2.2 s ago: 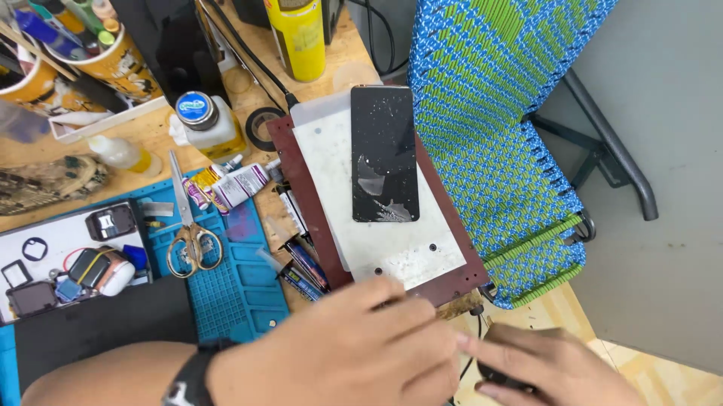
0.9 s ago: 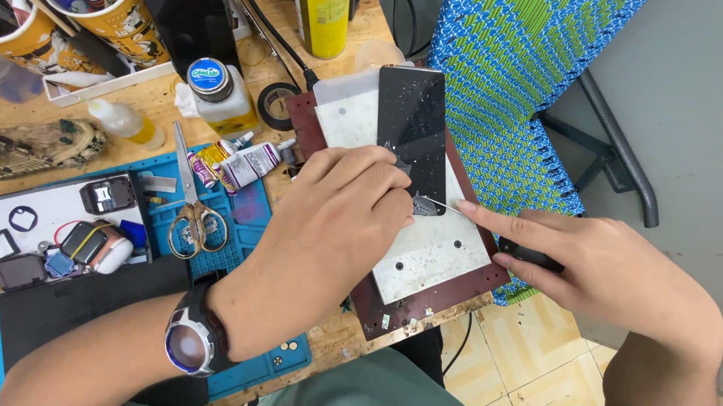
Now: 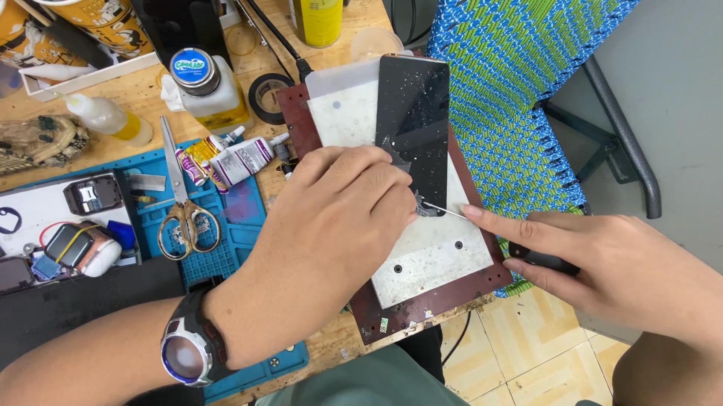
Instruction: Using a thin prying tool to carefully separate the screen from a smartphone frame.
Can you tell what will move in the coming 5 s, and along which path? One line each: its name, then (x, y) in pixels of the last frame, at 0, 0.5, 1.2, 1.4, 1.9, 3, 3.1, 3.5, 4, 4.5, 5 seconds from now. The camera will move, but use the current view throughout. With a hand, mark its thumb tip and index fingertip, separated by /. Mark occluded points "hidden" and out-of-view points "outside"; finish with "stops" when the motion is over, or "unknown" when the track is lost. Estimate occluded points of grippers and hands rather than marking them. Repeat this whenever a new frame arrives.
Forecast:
black handheld tool with thin metal rod: (538, 258) (540, 262) (540, 263) (540, 264) (541, 265) (572, 290) (584, 324) outside outside outside outside
black smartphone screen with glue residue: (412, 135) (414, 135) (414, 136) (414, 136) (416, 136) (413, 137) (389, 140) stops
left hand: (402, 193)/(399, 198) (409, 192)/(399, 200) (402, 188)/(397, 200) (397, 188)/(396, 200) (399, 186)/(394, 204) (415, 206)/(404, 217) (441, 247)/(432, 255) outside outside outside outside
right hand: (518, 269)/(473, 212) (520, 273)/(474, 219) (520, 276)/(474, 221) (520, 276)/(475, 221) (521, 277)/(474, 221) (545, 307)/(517, 233) (547, 341)/(530, 266) outside outside outside outside

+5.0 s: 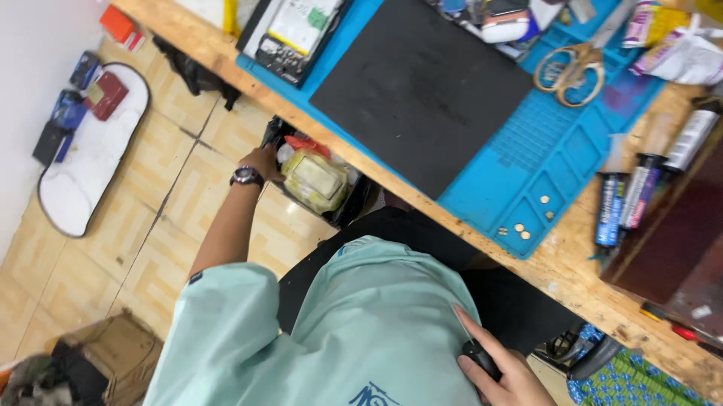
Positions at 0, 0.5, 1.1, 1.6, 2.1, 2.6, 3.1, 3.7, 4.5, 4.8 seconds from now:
black handheld tool with thin metal rod: (481, 360) outside outside outside outside outside outside outside outside outside
left hand: (284, 179)/(272, 155) (532, 378)/(537, 352) outside outside outside outside outside outside outside outside
right hand: (460, 356)/(453, 305) outside outside outside outside outside outside outside outside outside

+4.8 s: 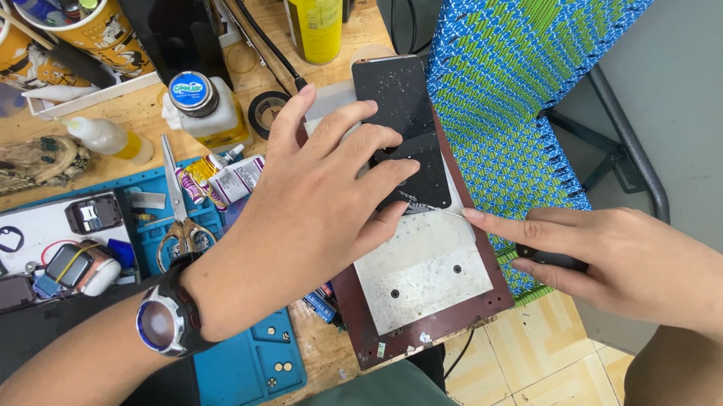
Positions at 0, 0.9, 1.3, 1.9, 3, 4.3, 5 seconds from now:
black handheld tool with thin metal rod: (547, 257) (567, 356) (601, 348) (548, 279) (540, 279) (536, 277) (556, 280)
black smartphone screen with glue residue: (400, 134) (414, 154) (414, 154) (398, 139) stops
left hand: (401, 199)/(408, 167) (457, 304)/(473, 318) (381, 226)/(382, 239) (394, 205)/(400, 208) (395, 210)/(404, 208) (392, 202)/(400, 204) (393, 203)/(393, 209)
right hand: (524, 272)/(474, 218) (530, 369)/(489, 284) (562, 361)/(534, 274) (525, 288)/(482, 222) (518, 288)/(473, 221) (513, 288)/(467, 220) (528, 294)/(492, 218)

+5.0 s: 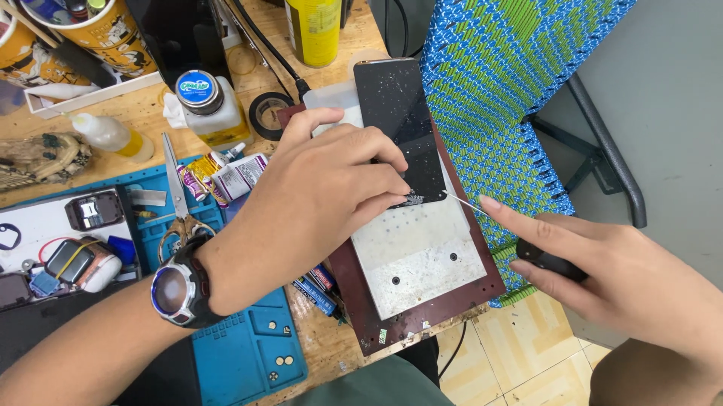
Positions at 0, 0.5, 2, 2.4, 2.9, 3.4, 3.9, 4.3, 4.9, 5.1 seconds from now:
black handheld tool with thin metal rod: (547, 261) (549, 317) (520, 253) (518, 253) (518, 255) (534, 255) (541, 291) (538, 251) (506, 235) (506, 238)
black smartphone screen with glue residue: (400, 132) (417, 146) (399, 133) (398, 133) (398, 133) (396, 135) (400, 140) (400, 140) (395, 136) (396, 135)
left hand: (398, 190)/(398, 196) (450, 230)/(451, 262) (396, 187)/(383, 183) (395, 182)/(382, 185) (396, 183)/(383, 186) (402, 182)/(396, 192) (453, 213)/(433, 233) (373, 146)/(353, 139) (392, 172)/(381, 177) (394, 171)/(382, 176)
right hand: (521, 276)/(488, 205) (520, 330)/(488, 250) (501, 263)/(454, 205) (498, 265)/(453, 209) (499, 267)/(451, 212) (506, 271)/(470, 203) (514, 307)/(478, 232) (511, 267)/(474, 200) (485, 251)/(440, 196) (486, 254)/(438, 199)

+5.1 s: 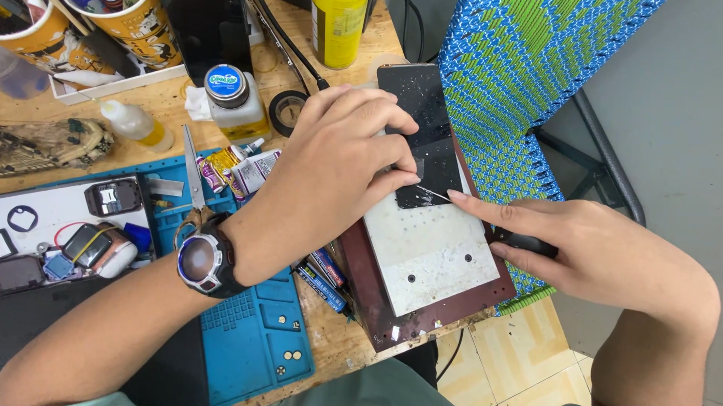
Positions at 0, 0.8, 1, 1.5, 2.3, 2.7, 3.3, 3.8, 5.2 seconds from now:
black handheld tool with thin metal rod: (520, 240) (526, 250) (526, 251) (526, 253) (524, 257) (525, 258) (525, 259) (525, 261) (574, 301)
black smartphone screen with glue residue: (419, 135) (420, 136) (420, 135) (420, 137) (419, 135) (420, 136) (420, 136) (419, 136) (449, 131)
left hand: (415, 170)/(403, 174) (417, 169)/(402, 175) (417, 170)/(402, 175) (414, 167)/(402, 181) (414, 166)/(402, 180) (414, 167)/(404, 178) (414, 166)/(403, 179) (414, 166)/(400, 181) (459, 170)/(449, 190)
right hand: (499, 256)/(454, 200) (504, 262)/(461, 201) (505, 263)/(461, 202) (504, 265)/(460, 207) (504, 270)/(459, 212) (504, 272)/(459, 214) (503, 272)/(456, 214) (505, 273)/(459, 216) (543, 320)/(510, 238)

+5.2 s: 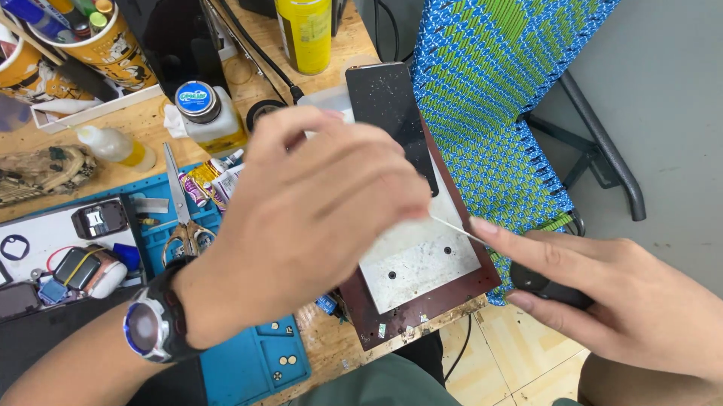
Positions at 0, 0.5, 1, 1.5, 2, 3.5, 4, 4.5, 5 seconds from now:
black handheld tool with thin metal rod: (547, 285) (506, 249) (502, 249) (500, 249) (500, 253) (499, 253) (500, 250) (504, 253) (547, 314)
left hand: (404, 167)/(398, 186) (379, 189)/(368, 188) (380, 187)/(369, 186) (379, 185)/(368, 186) (380, 187)/(370, 185) (380, 188)/(369, 188) (385, 191)/(372, 189) (387, 195)/(374, 189) (409, 214)/(397, 211)
right hand: (520, 307)/(481, 228) (486, 262)/(440, 203) (482, 259)/(437, 204) (480, 262)/(434, 207) (481, 265)/(432, 211) (481, 267)/(433, 212) (481, 264)/(436, 210) (486, 270)/(440, 212) (522, 330)/(507, 260)

